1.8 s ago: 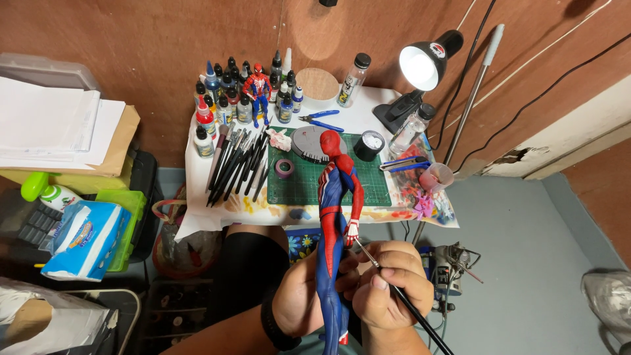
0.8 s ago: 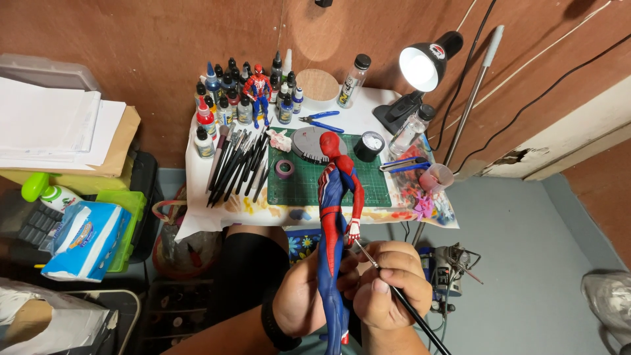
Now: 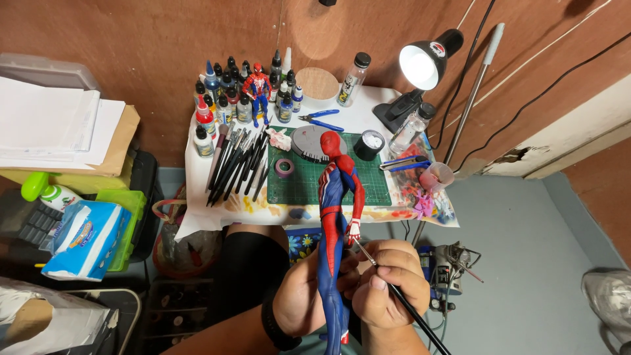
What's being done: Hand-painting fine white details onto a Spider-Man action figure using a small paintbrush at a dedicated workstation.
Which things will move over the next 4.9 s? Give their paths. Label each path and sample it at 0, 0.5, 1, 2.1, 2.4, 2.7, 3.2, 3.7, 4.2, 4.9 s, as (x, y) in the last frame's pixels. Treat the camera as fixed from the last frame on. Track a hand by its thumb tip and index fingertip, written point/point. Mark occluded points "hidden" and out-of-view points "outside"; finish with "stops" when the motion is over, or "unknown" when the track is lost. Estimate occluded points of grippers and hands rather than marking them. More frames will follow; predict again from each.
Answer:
black fine-tipped paintbrush: (403, 300) (403, 300) (404, 300) (406, 300) (416, 301) (417, 301) (415, 299) (422, 301) (420, 299) (416, 297)
left hand: (327, 239)/(350, 248) (327, 240)/(347, 255) (328, 239)/(347, 253) (326, 241)/(347, 246) (327, 241)/(347, 247) (330, 244)/(341, 258) (329, 244)/(342, 255) (323, 247)/(340, 243) stops
right hand: (380, 275)/(384, 275) (380, 277)/(384, 276) (382, 276)/(384, 274) (384, 280)/(388, 279) (407, 294)/(405, 284) (405, 291)/(407, 284) (400, 290)/(401, 282) (409, 291)/(411, 285) (405, 287)/(405, 281) (400, 284)/(401, 279)

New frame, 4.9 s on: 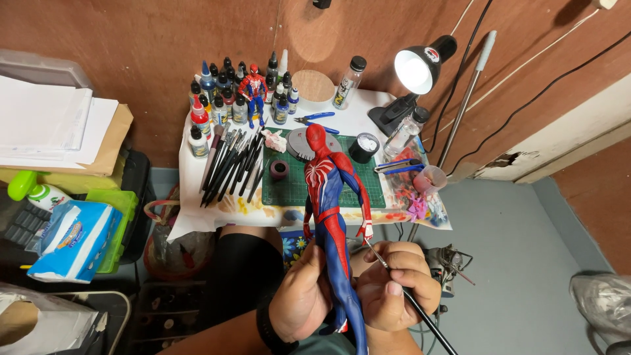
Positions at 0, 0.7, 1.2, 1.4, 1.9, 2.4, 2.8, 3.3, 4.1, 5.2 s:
large Spider-Man figure: (330, 229) (330, 229) (330, 229) (330, 229) (330, 229) (330, 229) (330, 229) (326, 227) (281, 184) (276, 162)
black fine-tipped paintbrush: (410, 297) (410, 297) (410, 297) (410, 298) (410, 298) (410, 298) (410, 299) (421, 301) (428, 255) (410, 149)
left hand: (317, 247)/(334, 245) (318, 247)/(336, 243) (317, 247)/(336, 247) (317, 247)/(336, 243) (317, 247)/(336, 247) (317, 247)/(336, 249) (318, 247)/(337, 244) (314, 242)/(336, 254) (269, 205)/(261, 188) (286, 193)/(295, 194)
right hand: (395, 284)/(396, 279) (394, 284)/(395, 278) (395, 284)/(395, 278) (395, 284)/(395, 279) (394, 285)/(395, 280) (393, 285)/(394, 279) (395, 287)/(397, 281) (410, 291)/(409, 285) (414, 239)/(414, 234) (394, 144)/(391, 147)

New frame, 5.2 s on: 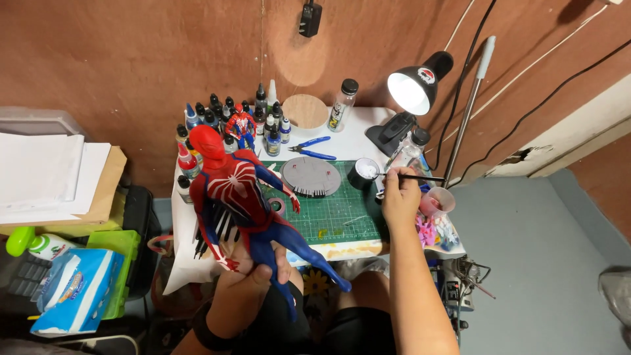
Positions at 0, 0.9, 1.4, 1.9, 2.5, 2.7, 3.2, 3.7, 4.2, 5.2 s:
large Spider-Man figure: (256, 225) (332, 244) (341, 256) stops
black fine-tipped paintbrush: (412, 177) outside outside outside outside stops
left hand: (269, 264)/(281, 256) (333, 293)/(327, 284) (347, 308)/(342, 296) (347, 311)/(345, 295) stops
right hand: (394, 172)/(391, 174) (376, 351)/(386, 345) (376, 348)/(386, 343) outside outside/(376, 353) (365, 353)/(374, 351) stops

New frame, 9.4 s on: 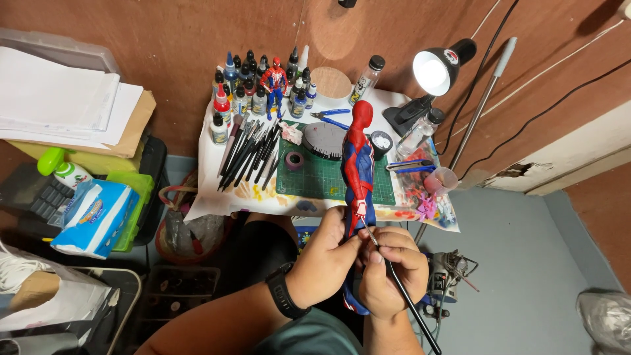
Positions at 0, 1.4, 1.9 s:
black fine-tipped paintbrush: (400, 286) (413, 280) (407, 283)

